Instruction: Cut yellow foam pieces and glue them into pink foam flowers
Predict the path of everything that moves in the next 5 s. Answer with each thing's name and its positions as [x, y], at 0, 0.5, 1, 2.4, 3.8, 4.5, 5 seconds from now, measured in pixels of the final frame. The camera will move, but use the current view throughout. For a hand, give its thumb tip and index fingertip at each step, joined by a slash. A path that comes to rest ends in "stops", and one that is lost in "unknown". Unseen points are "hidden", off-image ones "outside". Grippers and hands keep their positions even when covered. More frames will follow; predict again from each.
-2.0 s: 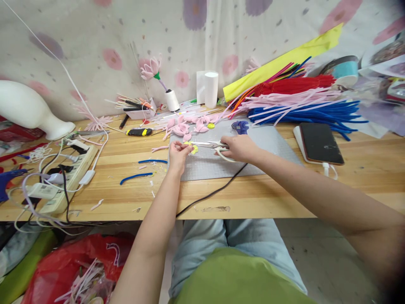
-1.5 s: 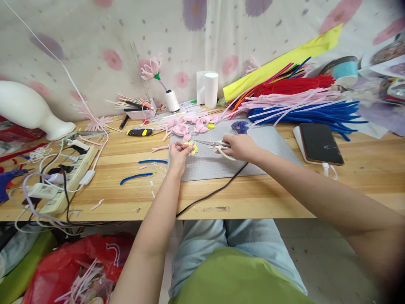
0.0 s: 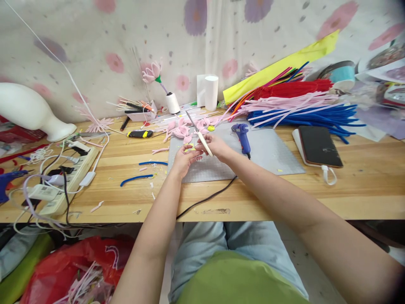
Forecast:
white-handled scissors: [200, 135] [201, 136] [203, 135] [254, 127] stops
small stick with yellow foam tip: [192, 148] [192, 147] [192, 147] [217, 148] hidden hidden hidden
left hand: [202, 151]/[191, 147] [201, 150]/[189, 146] [201, 151]/[188, 146] [213, 152]/[217, 136] [184, 134]/[178, 129] [184, 147]/[192, 135] [183, 152]/[188, 135]
right hand: [192, 149]/[201, 142] [193, 149]/[201, 142] [194, 147]/[201, 142] [253, 135]/[255, 130] stops

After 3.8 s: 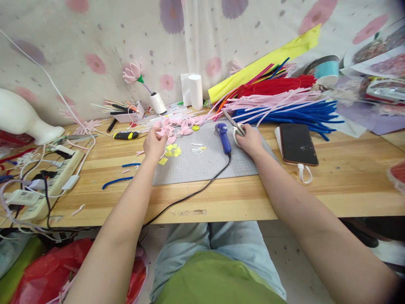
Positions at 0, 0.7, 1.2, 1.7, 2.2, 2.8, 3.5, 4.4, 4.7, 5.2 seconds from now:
white-handled scissors: [236, 127] [236, 128] [236, 128] [235, 128] [236, 128] [236, 135] [235, 143] stops
left hand: [166, 135]/[161, 130] [167, 148]/[176, 137] [165, 154]/[171, 136] [174, 146]/[184, 138] [174, 145]/[181, 131] [163, 141]/[158, 136] [138, 145]/[134, 144] [173, 150]/[165, 137] [172, 151]/[165, 139] [169, 148]/[166, 139]
right hand: [236, 134]/[238, 130] [235, 135]/[238, 131] [235, 136]/[238, 131] [236, 135]/[238, 132] [235, 136]/[238, 131] [237, 140]/[242, 138] [183, 147]/[174, 145] [174, 149]/[176, 138] stops

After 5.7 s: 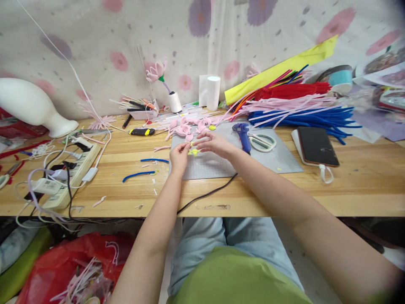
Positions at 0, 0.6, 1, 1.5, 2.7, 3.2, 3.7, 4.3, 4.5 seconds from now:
white-handled scissors: [259, 141] [256, 139] [256, 134] [232, 126] [194, 149] [193, 145] [222, 139] [254, 132] [254, 132]
small stick with yellow foam tip: [191, 144] [188, 144] [188, 145] [186, 144] [175, 143] [172, 145] [171, 139] [200, 137] [209, 142]
left hand: [190, 144]/[190, 143] [188, 144]/[188, 145] [187, 144]/[189, 146] [186, 142]/[186, 143] [175, 140]/[174, 143] [168, 142]/[168, 145] [172, 141]/[170, 143] [201, 138]/[204, 141] [210, 142]/[212, 141]
right hand: [197, 147]/[199, 138] [252, 142]/[256, 139] [258, 137]/[261, 136] [226, 134]/[236, 127] [193, 152]/[198, 145] [189, 150]/[196, 142] unknown

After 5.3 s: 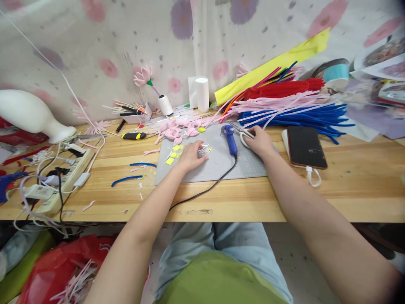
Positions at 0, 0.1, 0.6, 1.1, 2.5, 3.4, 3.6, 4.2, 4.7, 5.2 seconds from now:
white-handled scissors: [244, 133] [244, 133] [245, 133] [245, 131] [234, 140] stops
left hand: [206, 158]/[204, 143] [208, 157]/[206, 142] [208, 147]/[204, 135] [205, 135]/[199, 130] [200, 152]/[195, 144] [203, 153]/[192, 148] [202, 152]/[191, 148] [200, 151]/[188, 148] [199, 150]/[189, 146] [198, 148]/[191, 141]
right hand: [243, 137]/[247, 134] [243, 137]/[247, 134] [243, 137]/[246, 133] [243, 137]/[246, 134] [202, 148]/[205, 143] [199, 151]/[202, 142] stops

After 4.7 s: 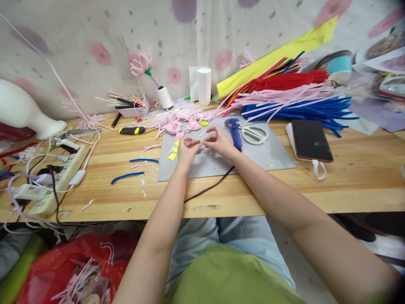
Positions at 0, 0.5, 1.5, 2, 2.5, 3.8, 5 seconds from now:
blue hot glue gun: [235, 130] [235, 130] [234, 130] [237, 118] [219, 138] [216, 140] [232, 127]
small stick with yellow foam tip: [201, 143] [200, 144] [193, 144] stops
left hand: [203, 144]/[192, 140] [202, 143]/[194, 135] [196, 141]/[183, 136] stops
right hand: [203, 144]/[207, 134] [201, 144]/[206, 134] [234, 135]/[242, 133] [226, 128]/[229, 127] [213, 147]/[216, 148] [210, 148]/[212, 146] [223, 134]/[228, 140]

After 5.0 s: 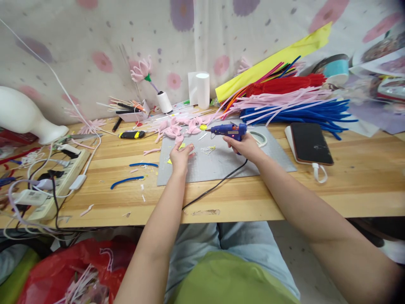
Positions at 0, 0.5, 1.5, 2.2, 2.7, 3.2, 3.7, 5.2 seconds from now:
left hand: [193, 145]/[180, 141] [193, 144]/[181, 141] [204, 145]/[187, 127] [206, 145]/[199, 119] [200, 135]/[195, 121] [202, 142]/[201, 130] [204, 149]/[206, 135] [183, 136]/[183, 137]
right hand: [222, 138]/[227, 144] [223, 136]/[230, 143] [225, 133]/[226, 139] [228, 131]/[228, 137] [228, 130]/[228, 137] [228, 131]/[228, 137] [228, 130]/[228, 138] [225, 134]/[230, 136]

